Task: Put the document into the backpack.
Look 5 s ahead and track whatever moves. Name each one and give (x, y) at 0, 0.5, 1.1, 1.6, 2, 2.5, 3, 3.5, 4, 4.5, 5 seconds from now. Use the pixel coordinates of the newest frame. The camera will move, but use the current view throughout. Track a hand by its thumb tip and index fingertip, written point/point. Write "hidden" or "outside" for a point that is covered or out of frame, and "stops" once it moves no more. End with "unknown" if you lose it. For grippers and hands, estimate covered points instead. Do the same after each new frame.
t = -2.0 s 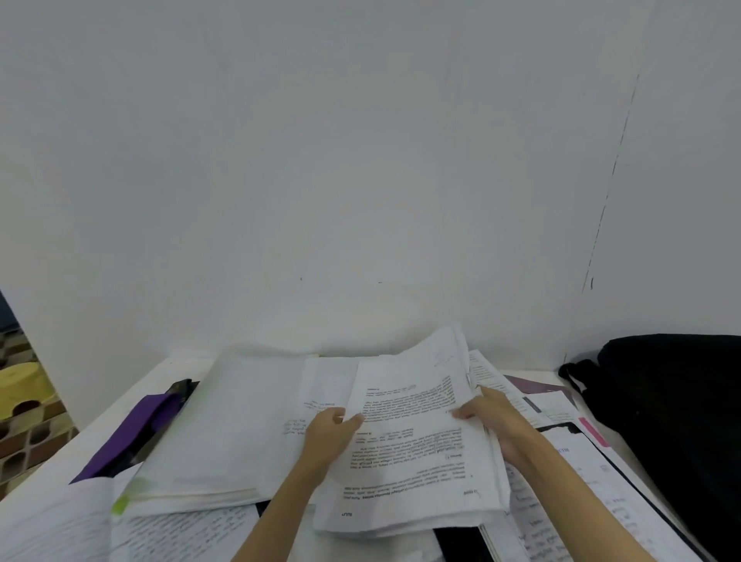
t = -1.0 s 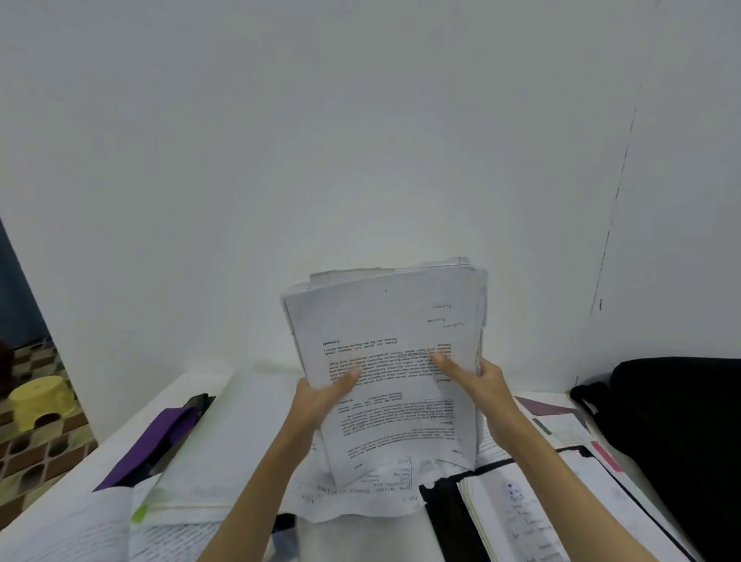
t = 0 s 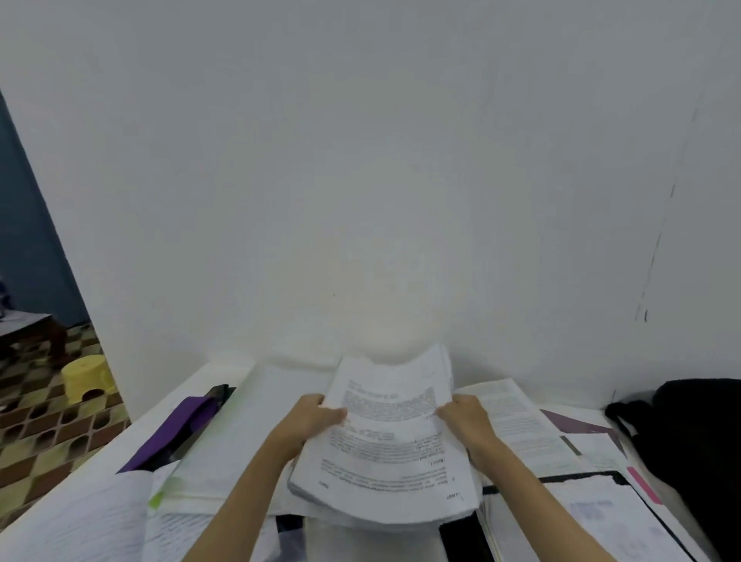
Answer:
stack of printed papers: (390, 435) (375, 448) (376, 451) (389, 399) (355, 366) (325, 339) (262, 387) (275, 396) (279, 369) (236, 344) (251, 328)
green folder with clear cover: (245, 438) (245, 438) (245, 438) (263, 435) (240, 436) (192, 436) (181, 452) (209, 453) (189, 439) stops
left hand: (345, 413)/(339, 413) (327, 435)/(328, 428) (324, 411)/(324, 449) (267, 465)/(254, 432) (149, 408)/(159, 391) (102, 373)/(120, 353) (132, 381)/(141, 359) (156, 423)/(175, 418) (231, 367)/(236, 349) (196, 318)/(210, 313) (213, 310)/(226, 311)
right hand: (442, 413)/(431, 416) (416, 428)/(415, 410) (414, 438)/(404, 425) (417, 377)/(411, 361) (377, 343)/(379, 327) (339, 317)/(341, 297) (289, 369)/(294, 355) (298, 383)/(306, 368) (300, 363)/(309, 347) (261, 325)/(282, 317) (277, 313)/(291, 306)

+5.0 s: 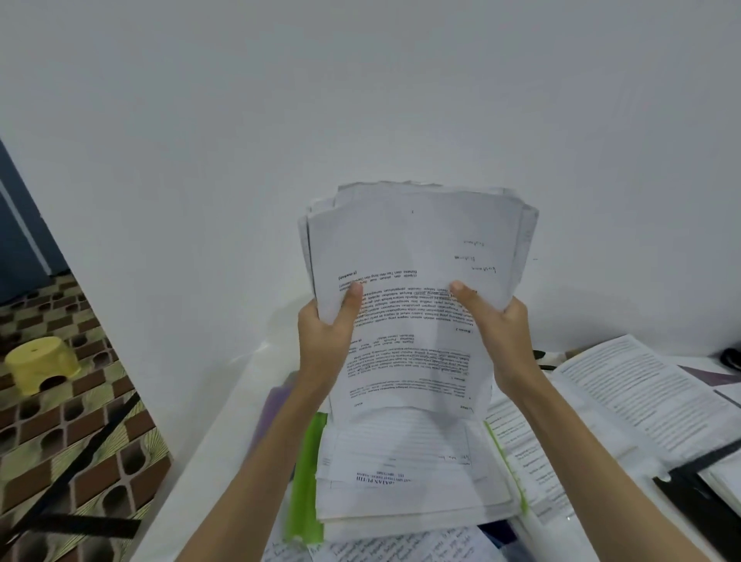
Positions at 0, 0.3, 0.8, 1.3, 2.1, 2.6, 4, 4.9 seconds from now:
stack of printed papers: (411, 304) (401, 318) (407, 401) (394, 412) (405, 414) (410, 424) (416, 320) (411, 342)
left hand: (361, 283)/(365, 283) (352, 330)/(356, 330) (354, 379)/(355, 383) (357, 393)/(343, 396) (357, 416)/(344, 381) (363, 428)/(356, 387) (370, 351)/(355, 299) (332, 209)/(298, 215)
right hand: (454, 282)/(453, 271) (449, 331)/(448, 317) (459, 368)/(461, 369) (448, 373)/(443, 379) (462, 409)/(451, 396) (455, 385)/(444, 386) (471, 290)/(458, 287) (476, 261)/(467, 266)

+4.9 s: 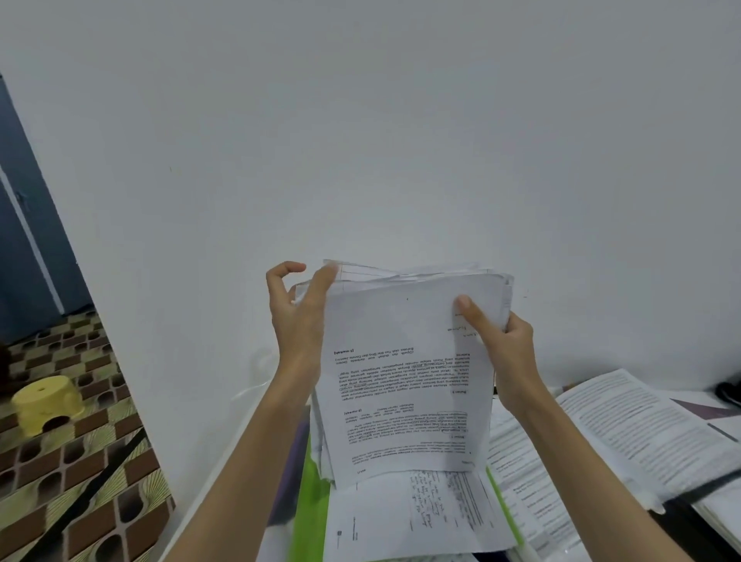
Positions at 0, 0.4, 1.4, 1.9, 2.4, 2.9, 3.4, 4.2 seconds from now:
stack of printed papers: (408, 373) (405, 373) (403, 371) (400, 371) (400, 370) (391, 360) (408, 460) (405, 459)
left hand: (337, 258)/(309, 262) (333, 279)/(342, 275) (346, 390)/(345, 376) (354, 345)/(321, 330) (363, 368)/(342, 347) (335, 366)/(333, 356) (349, 437)/(353, 444) (326, 415)/(315, 419)
right hand: (462, 300)/(457, 304) (466, 308)/(462, 312) (460, 303)/(457, 306) (440, 317)/(463, 308) (444, 348)/(454, 332) (452, 349)/(455, 340) (452, 413)/(457, 418) (440, 405)/(449, 383)

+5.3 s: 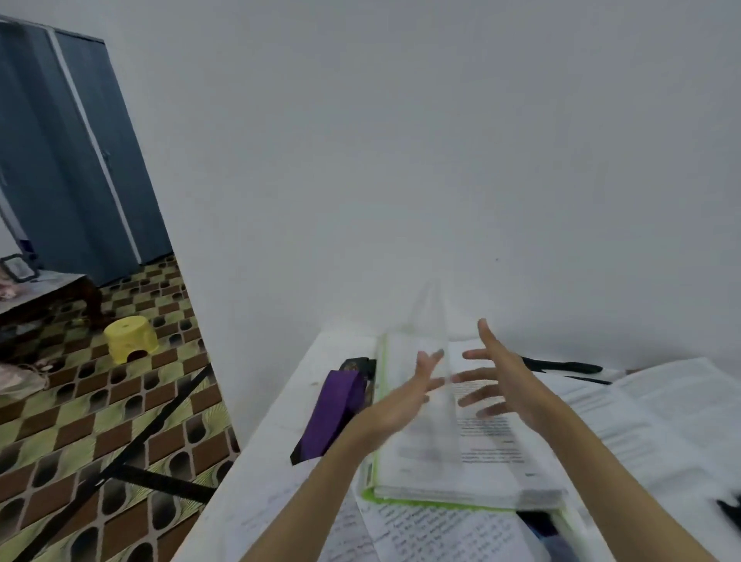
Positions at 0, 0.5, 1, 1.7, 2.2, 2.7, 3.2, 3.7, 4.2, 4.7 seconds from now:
stack of printed papers: (457, 426) (464, 421) (470, 406) (491, 347) (687, 345) outside hidden hidden outside outside
green folder with clear cover: (449, 426) (467, 421) (472, 402) (494, 345) (717, 348) hidden hidden hidden hidden outside
left hand: (427, 353)/(447, 351) (403, 394)/(376, 380) (427, 390)/(417, 362) (438, 378)/(433, 357) (585, 338)/(572, 317) outside outside outside outside unknown
right hand: (480, 320)/(459, 358) (511, 389)/(539, 407) (506, 376)/(528, 392) (527, 377)/(522, 352) (735, 359)/(712, 321) unknown

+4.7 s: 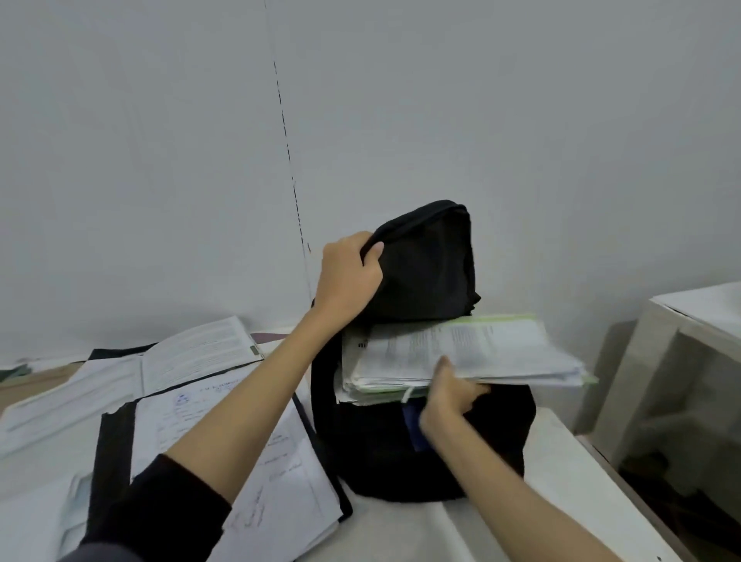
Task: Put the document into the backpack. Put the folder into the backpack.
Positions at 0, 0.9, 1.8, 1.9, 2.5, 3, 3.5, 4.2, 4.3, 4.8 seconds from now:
stack of printed papers: (457, 353) (437, 374) (422, 370) (410, 358) (397, 355) (391, 354) (396, 361) hidden hidden hidden
green folder with clear cover: (457, 353) (437, 374) (426, 370) (415, 361) (401, 356) (398, 357) (401, 363) hidden hidden hidden
black folder with clear cover: (220, 463) (220, 463) (220, 463) (220, 463) (220, 463) (220, 463) (220, 463) (220, 463) (220, 463) (235, 477)
black backpack: (417, 371) (419, 381) (419, 366) (420, 365) (427, 357) (425, 369) (425, 379) (358, 365) stops
left hand: (373, 242)/(368, 264) (386, 244)/(395, 246) (362, 221)/(362, 240) (364, 221)/(367, 237) (374, 216)/(387, 215) (375, 231)/(387, 231) (359, 257)/(370, 254) (31, 500)/(29, 486) outside outside
right hand: (439, 360)/(464, 375) (500, 349)/(531, 358) (453, 366)/(463, 368) (438, 350)/(447, 353) (417, 370)/(428, 366) (379, 372)/(386, 348) (363, 390)/(365, 376) (165, 443)/(176, 445) (112, 483)/(116, 457) (68, 504)/(77, 474)

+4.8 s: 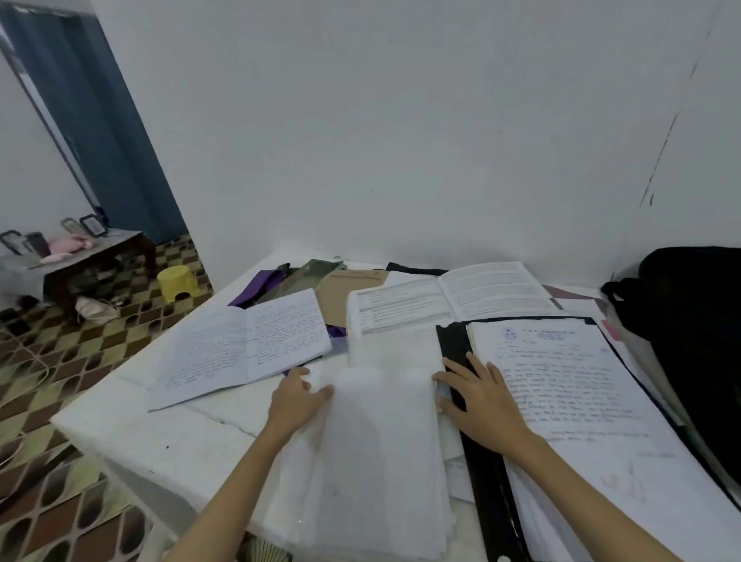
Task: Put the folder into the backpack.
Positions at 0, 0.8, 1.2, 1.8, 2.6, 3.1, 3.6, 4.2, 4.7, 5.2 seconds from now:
black folder with clear cover: (562, 429) (503, 399) (524, 412) (530, 410) (524, 286) (568, 266) outside outside outside outside
black backpack: (692, 348) (692, 348) (692, 348) (692, 348) (692, 348) (692, 348) (692, 348) outside outside outside
left hand: (332, 385)/(307, 374) (341, 256)/(335, 242) (477, 286)/(481, 278) (466, 354)/(448, 346) (467, 267)/(461, 244) (502, 268)/(504, 259) outside outside (707, 267)/(723, 287) outside
right hand: (436, 391)/(432, 368) (450, 331)/(446, 321) (497, 262)/(475, 295) (617, 373)/(615, 378) (609, 261)/(599, 249) (642, 276)/(633, 257) outside outside outside outside

